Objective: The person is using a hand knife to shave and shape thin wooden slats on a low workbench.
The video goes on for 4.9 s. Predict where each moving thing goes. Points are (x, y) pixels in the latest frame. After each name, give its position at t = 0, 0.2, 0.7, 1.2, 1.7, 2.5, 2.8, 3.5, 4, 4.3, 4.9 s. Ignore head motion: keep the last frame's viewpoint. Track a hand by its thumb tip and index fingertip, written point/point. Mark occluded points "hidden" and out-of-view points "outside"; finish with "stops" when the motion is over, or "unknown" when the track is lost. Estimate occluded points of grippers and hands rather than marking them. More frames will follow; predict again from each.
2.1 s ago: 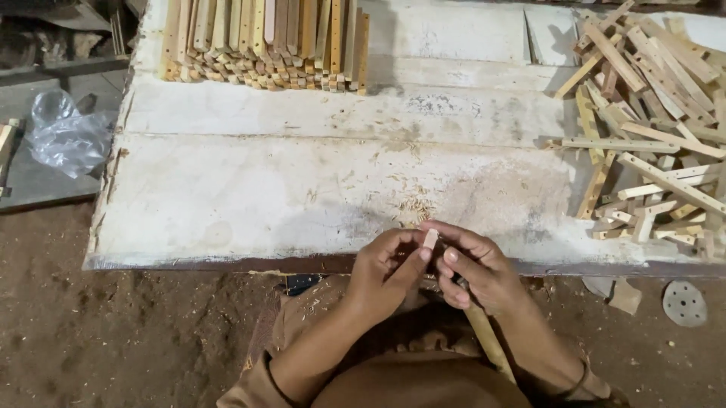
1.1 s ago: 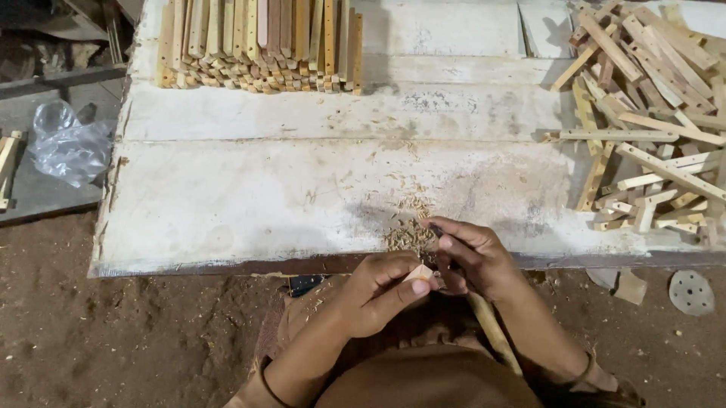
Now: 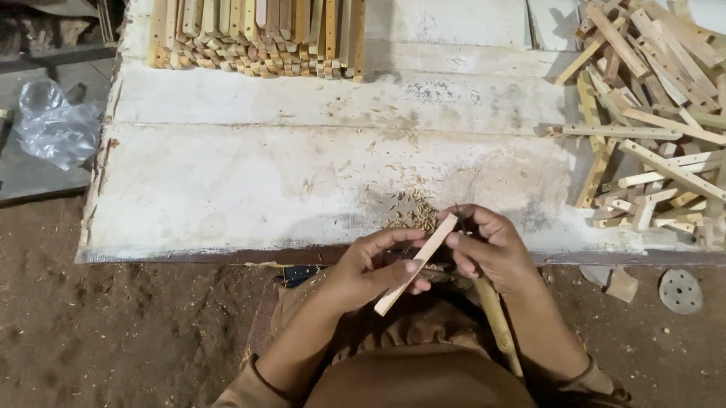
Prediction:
knife with long wooden handle: (488, 296) (478, 302) (470, 313) (481, 298) (465, 326) (479, 305) (467, 317) (469, 306) (463, 320) (463, 319) (475, 303)
pale pinkish wooden slat: (416, 264) (396, 267) (410, 249) (410, 255) (400, 256) (411, 269) (396, 254) (400, 251) (400, 250) (403, 249) (407, 259)
left hand: (412, 262)/(419, 237) (414, 252)/(419, 234) (415, 246)/(415, 227) (415, 252)/(413, 240) (405, 252)/(400, 254) (414, 263)/(417, 263) (392, 241)/(408, 255) (407, 250)/(400, 248) (396, 246)/(400, 228) (401, 245)/(405, 224) (413, 255)/(410, 232)
right hand: (451, 234)/(446, 214) (446, 240)/(430, 216) (437, 253)/(423, 226) (454, 233)/(437, 210) (429, 265)/(409, 236) (451, 233)/(437, 215) (437, 249)/(414, 225) (436, 241)/(418, 222) (428, 259)/(410, 234) (429, 257)/(413, 233) (449, 236)/(432, 214)

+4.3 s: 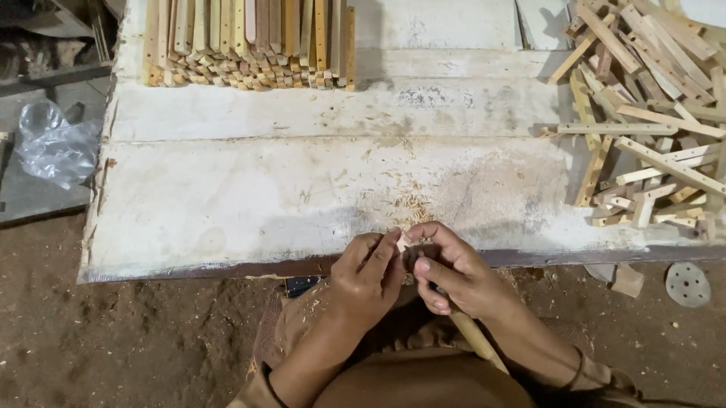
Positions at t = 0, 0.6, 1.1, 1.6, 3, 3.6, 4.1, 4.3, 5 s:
knife with long wooden handle: (459, 320) (471, 303) (459, 322) (468, 303) (458, 319) (461, 312) (490, 277) (464, 269) (385, 98)
pale pinkish wooden slat: (397, 252) (401, 262) (388, 258) (398, 266) (394, 253) (386, 282) (391, 269) (389, 242) (324, 23)
left hand: (395, 248)/(398, 227) (407, 257)/(403, 235) (400, 259)/(394, 252) (408, 266)/(399, 256) (390, 248)/(398, 254) (389, 253)/(387, 235) (395, 274)/(398, 259) (390, 248)/(392, 232) (319, 67)/(308, 62)
right hand: (424, 258)/(408, 235) (444, 237)/(426, 216) (422, 261)/(402, 235) (433, 236)/(417, 220) (420, 260)/(402, 236) (428, 254)/(407, 228) (468, 212)/(457, 179) (424, 201)/(415, 173) outside

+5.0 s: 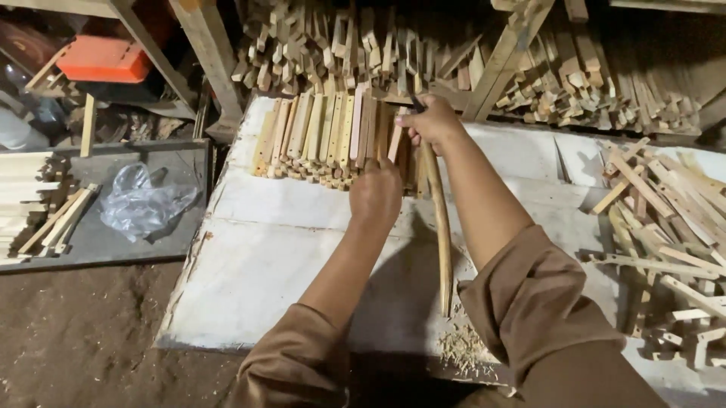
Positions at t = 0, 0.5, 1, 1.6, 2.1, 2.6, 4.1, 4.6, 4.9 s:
knife with long wooden handle: (438, 198) (552, 267) outside (632, 401) outside outside outside outside outside
yellowish wooden slat: (616, 192) (616, 192) (622, 177) (587, 281) (539, 343) (538, 348) (523, 365) (523, 362) (503, 349)
left hand: (390, 171)/(381, 166) (473, 196)/(456, 196) (623, 190)/(610, 175) (563, 277)/(554, 244) (494, 341)/(503, 309) (495, 343)/(503, 318) (502, 357)/(492, 350) (492, 347)/(498, 354) (482, 340)/(484, 326)
right hand: (403, 121)/(414, 104) (510, 174)/(513, 147) (657, 363)/(633, 325) (628, 327)/(600, 303) (527, 351)/(512, 308) (521, 356)/(510, 321) (518, 374)/(501, 335) (531, 343)/(513, 314) (522, 356)/(500, 316)

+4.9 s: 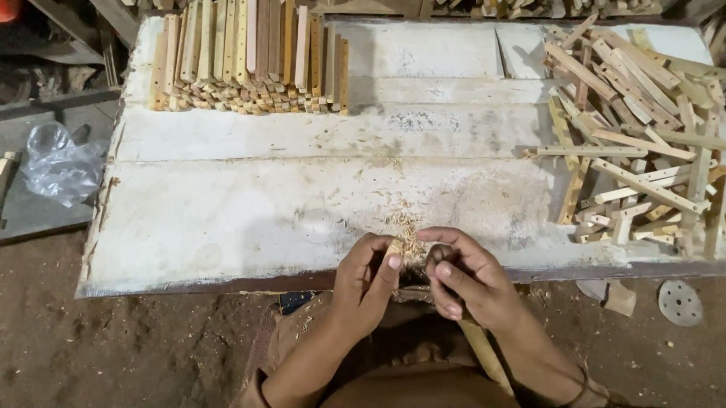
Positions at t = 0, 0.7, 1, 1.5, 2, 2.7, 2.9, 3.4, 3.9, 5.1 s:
knife with long wooden handle: (471, 329) (461, 334) (473, 319) (456, 336) (471, 317) (455, 333) (459, 324) (459, 328) (479, 314) (459, 332)
yellowish wooden slat: (391, 258) (395, 269) (398, 264) (396, 266) (413, 297) (394, 266) (400, 272) (397, 264) (384, 255) (402, 263)
left hand: (398, 258)/(403, 245) (406, 273)/(398, 268) (395, 263)/(411, 261) (396, 267)/(393, 267) (415, 295)/(416, 287) (399, 266)/(394, 268) (404, 271)/(405, 276) (401, 265)/(397, 249) (360, 248)/(367, 229) (392, 274)/(398, 245)
right hand: (438, 268)/(420, 233) (423, 281)/(407, 257) (453, 258)/(433, 227) (415, 283)/(398, 250) (429, 253)/(414, 231) (416, 281)/(398, 253) (418, 267)/(403, 247) (418, 277)/(403, 248) (446, 246)/(430, 224) (418, 278)/(405, 245)

